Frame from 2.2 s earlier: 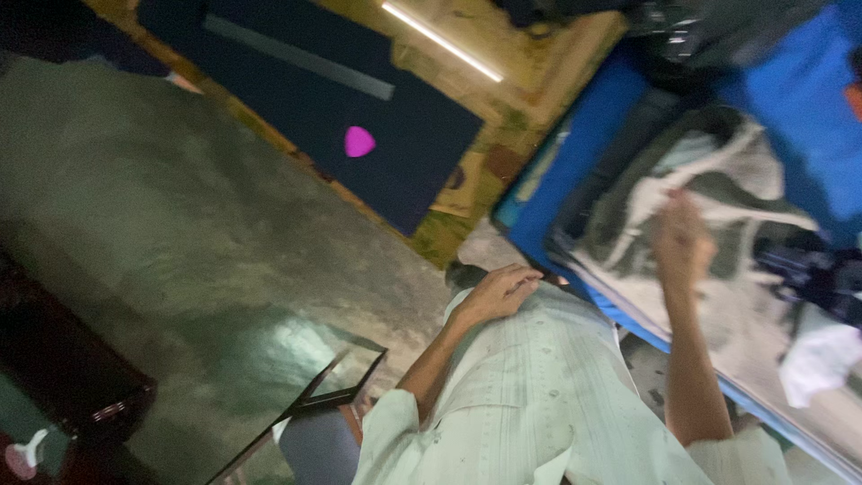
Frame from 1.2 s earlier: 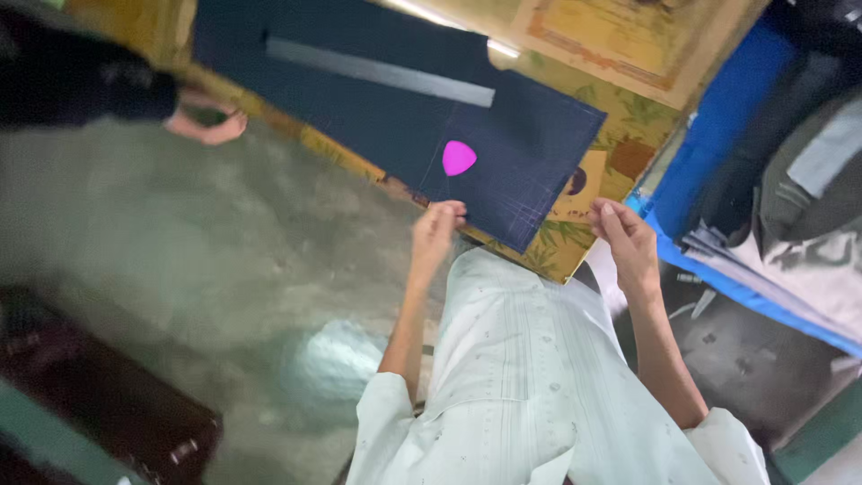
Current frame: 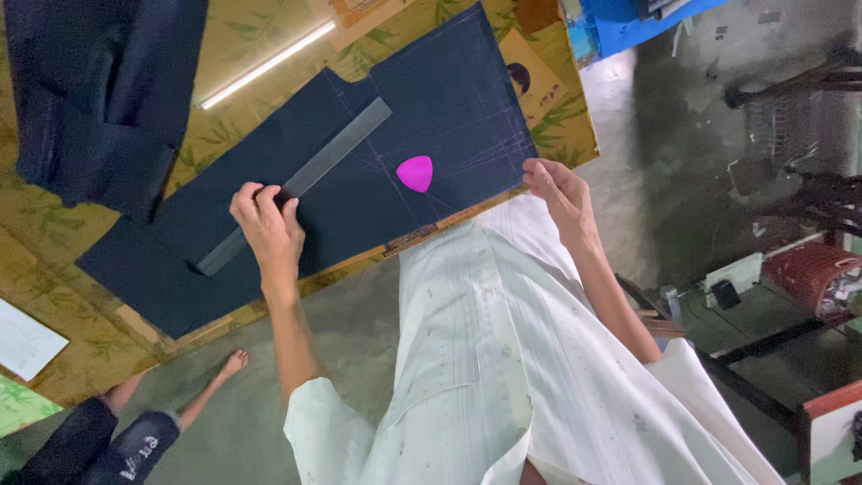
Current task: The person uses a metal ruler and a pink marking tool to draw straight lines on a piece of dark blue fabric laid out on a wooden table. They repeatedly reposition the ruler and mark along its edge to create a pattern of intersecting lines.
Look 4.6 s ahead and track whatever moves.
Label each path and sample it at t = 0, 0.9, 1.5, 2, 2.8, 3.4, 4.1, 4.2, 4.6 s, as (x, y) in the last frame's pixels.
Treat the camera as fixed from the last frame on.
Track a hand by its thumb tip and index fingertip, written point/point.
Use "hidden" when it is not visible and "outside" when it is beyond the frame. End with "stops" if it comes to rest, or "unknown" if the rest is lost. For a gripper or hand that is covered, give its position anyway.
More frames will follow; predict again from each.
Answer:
metal ruler: (295, 186) (287, 165) (329, 92) (294, 124) (274, 101) (300, 126) (303, 125) (303, 123) (296, 125)
pink triangular tailor's chalk: (415, 174) (361, 185) (327, 191) (327, 184) (508, 146) (565, 116) (560, 106) (554, 105) (550, 105)
left hand: (296, 200)/(277, 189) (394, 163)/(400, 140) (335, 202)/(294, 208) (316, 198)/(288, 202) (480, 169)/(479, 161) (530, 150)/(531, 142) (523, 141)/(531, 131) (521, 139)/(528, 129) (515, 141)/(520, 130)
right hand: (542, 169)/(530, 164) (426, 161)/(417, 133) (419, 103)/(432, 115) (394, 105)/(389, 92) (380, 50)/(344, 55) (384, 72)/(304, 89) (379, 73)/(294, 84) (377, 73)/(292, 79) (376, 75)/(293, 77)

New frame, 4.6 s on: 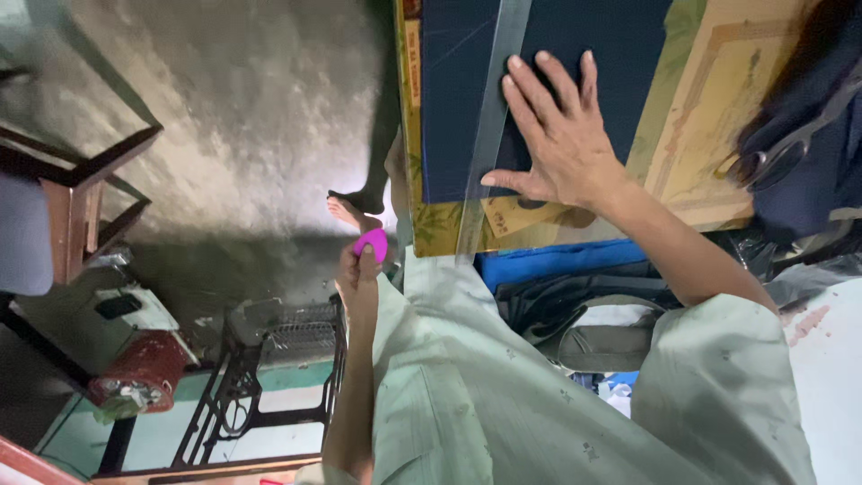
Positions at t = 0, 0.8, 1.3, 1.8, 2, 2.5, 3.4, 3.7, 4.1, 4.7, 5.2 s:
metal ruler: (493, 108) (492, 95) (492, 121) (508, 88) (518, 77) (520, 66) (502, 102) (503, 106) (509, 98) (514, 65) (507, 101)
pink triangular tailor's chalk: (372, 245) (375, 242) (362, 247) (384, 126) (399, 58) outside (450, 142) (468, 195) (395, 184) (391, 169) (368, 165)
dark blue fabric panel with chalk lines: (532, 47) (532, 47) (532, 47) (532, 47) (532, 47) (532, 47) (545, 38) (540, 41) (552, 14) stops
left hand: (367, 248)/(372, 246) (371, 244)/(375, 248) (358, 252)/(360, 247) (384, 142)/(360, 113) (402, 76)/(375, 40) (445, 12)/outside (452, 140)/(461, 116) (455, 200)/(461, 182) (391, 194)/(376, 171) (389, 186)/(375, 162) (367, 179)/(346, 156)
right hand: (486, 185)/(513, 81) (489, 178)/(511, 73) (495, 186)/(509, 80) (501, 184)/(520, 87) (509, 184)/(526, 87) (511, 177)/(524, 78) (502, 174)/(517, 70) (499, 172)/(522, 66) (512, 175)/(518, 72) stops

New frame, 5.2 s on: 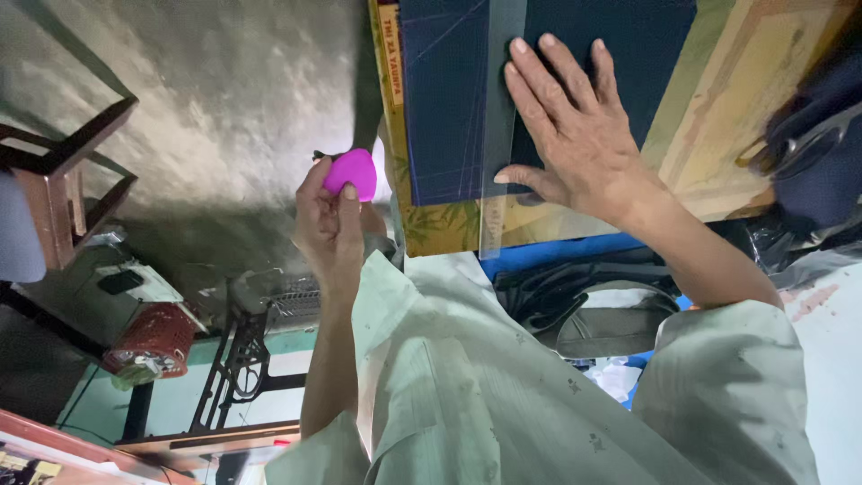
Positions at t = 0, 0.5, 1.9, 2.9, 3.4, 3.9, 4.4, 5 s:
metal ruler: (500, 108) (499, 114) (494, 106) (492, 114) (505, 62) (508, 50) (505, 50) (499, 74)
pink triangular tailor's chalk: (350, 175) (352, 176) (359, 183) (351, 173) (381, 121) (397, 49) outside outside
dark blue fabric panel with chalk lines: (539, 34) (539, 34) (539, 34) (539, 34) (539, 34) (539, 34) (539, 34) outside
left hand: (349, 191)/(327, 166) (351, 191)/(326, 164) (360, 200)/(337, 174) (350, 189)/(326, 164) (379, 139)/(360, 105) (394, 65)/(374, 24) (421, 11)/outside outside

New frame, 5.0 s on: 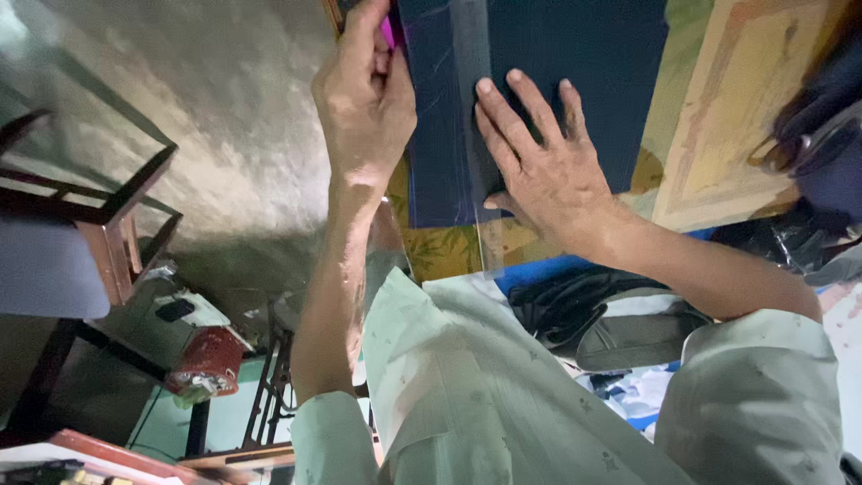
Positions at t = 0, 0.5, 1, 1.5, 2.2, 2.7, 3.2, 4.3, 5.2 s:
metal ruler: (474, 113) (476, 152) (489, 129) (489, 107) (489, 107) (482, 150) (484, 164) (493, 79) (484, 101)
pink triangular tailor's chalk: (388, 31) (452, 254) (357, 257) (350, 250) (379, 237) (375, 235) (373, 223) (406, 185) (373, 161)
dark blue fabric panel with chalk lines: (529, 47) (499, 106) (443, 91) (443, 91) (443, 91) (443, 91) (443, 91) (460, 30) (445, 52)
left hand: (399, 42)/outside (448, 244)/(442, 243) (355, 271)/(344, 245) (342, 260)/(346, 245) (375, 252)/(374, 239) (372, 250)/(368, 239) (374, 237)/(369, 226) (401, 198)/(394, 191) (370, 177)/(368, 172)
right hand: (495, 212)/(482, 110) (493, 209)/(481, 110) (492, 212)/(498, 99) (477, 216)/(502, 101) (486, 225)/(503, 93) (489, 211)/(502, 85) (492, 217)/(509, 87) (491, 217)/(506, 77) (494, 224)/(496, 88)

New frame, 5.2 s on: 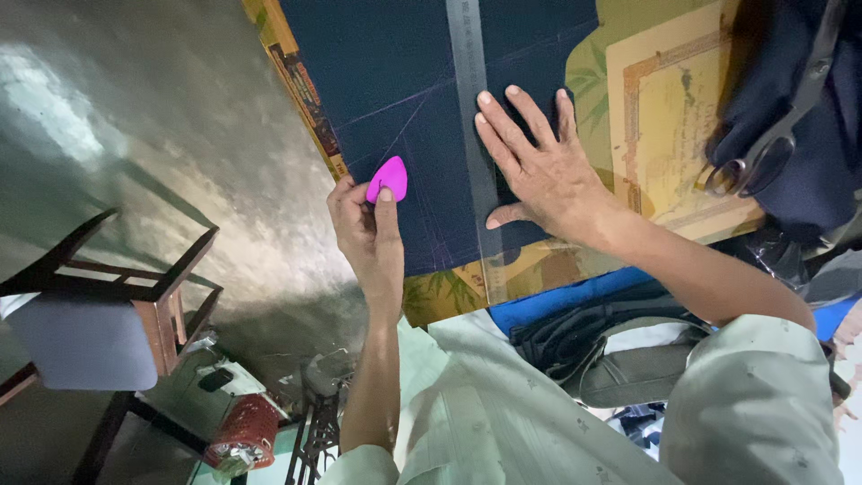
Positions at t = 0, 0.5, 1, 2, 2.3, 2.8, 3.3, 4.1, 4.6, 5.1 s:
metal ruler: (475, 129) (478, 171) (476, 199) (482, 80) (496, 264) (488, 269) (482, 270) (493, 70) (481, 142) (477, 158)
pink triangular tailor's chalk: (388, 181) (386, 176) (442, 166) hidden hidden (440, 190) (461, 263) (506, 191) (380, 221) (368, 212)
dark blue fabric panel with chalk lines: (442, 94) (445, 139) (443, 123) (485, 115) (480, 129) (475, 148) (466, 148) (474, 109) (433, 116) (417, 138)
left hand: (386, 192)/(383, 191) (381, 190)/(379, 187) (441, 182)/(433, 174) (402, 43)/(389, 75) (417, 50)/(403, 73) (447, 193)/(446, 172) (450, 275)/(451, 253) (498, 191)/(494, 183) (370, 223)/(371, 219) (363, 220)/(359, 214)
right hand: (493, 232)/(484, 118) (492, 231)/(482, 118) (486, 227)/(485, 118) (502, 226)/(499, 123) (500, 217)/(497, 114) (498, 215)/(496, 113) (490, 211)/(494, 108) (503, 201)/(500, 105) (501, 214)/(482, 109) (500, 212)/(475, 109)

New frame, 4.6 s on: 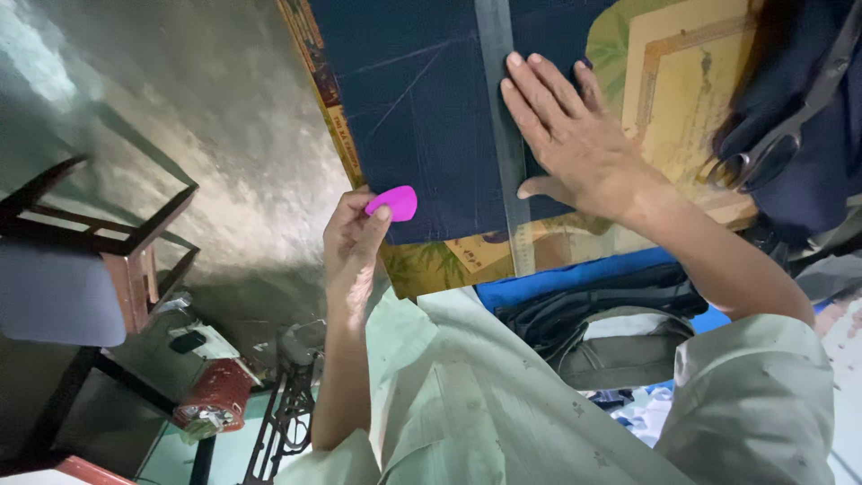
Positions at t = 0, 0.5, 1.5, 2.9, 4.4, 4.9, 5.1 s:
metal ruler: (504, 119) (498, 136) (497, 88) (494, 135) stops
pink triangular tailor's chalk: (393, 205) (380, 196) (384, 185) (378, 189) (376, 170) stops
dark blue fabric panel with chalk lines: (458, 88) (441, 112) stops
left hand: (383, 208)/(383, 202) (375, 204)/(370, 197) (376, 194)/(372, 189) (372, 197)/(365, 196) (373, 181)/(366, 179) stops
right hand: (522, 197)/(507, 81) (520, 194)/(500, 81) (517, 193)/(502, 73) (517, 189)/(494, 75) (504, 168)/(498, 66) (504, 174)/(486, 64) (502, 174)/(486, 64)

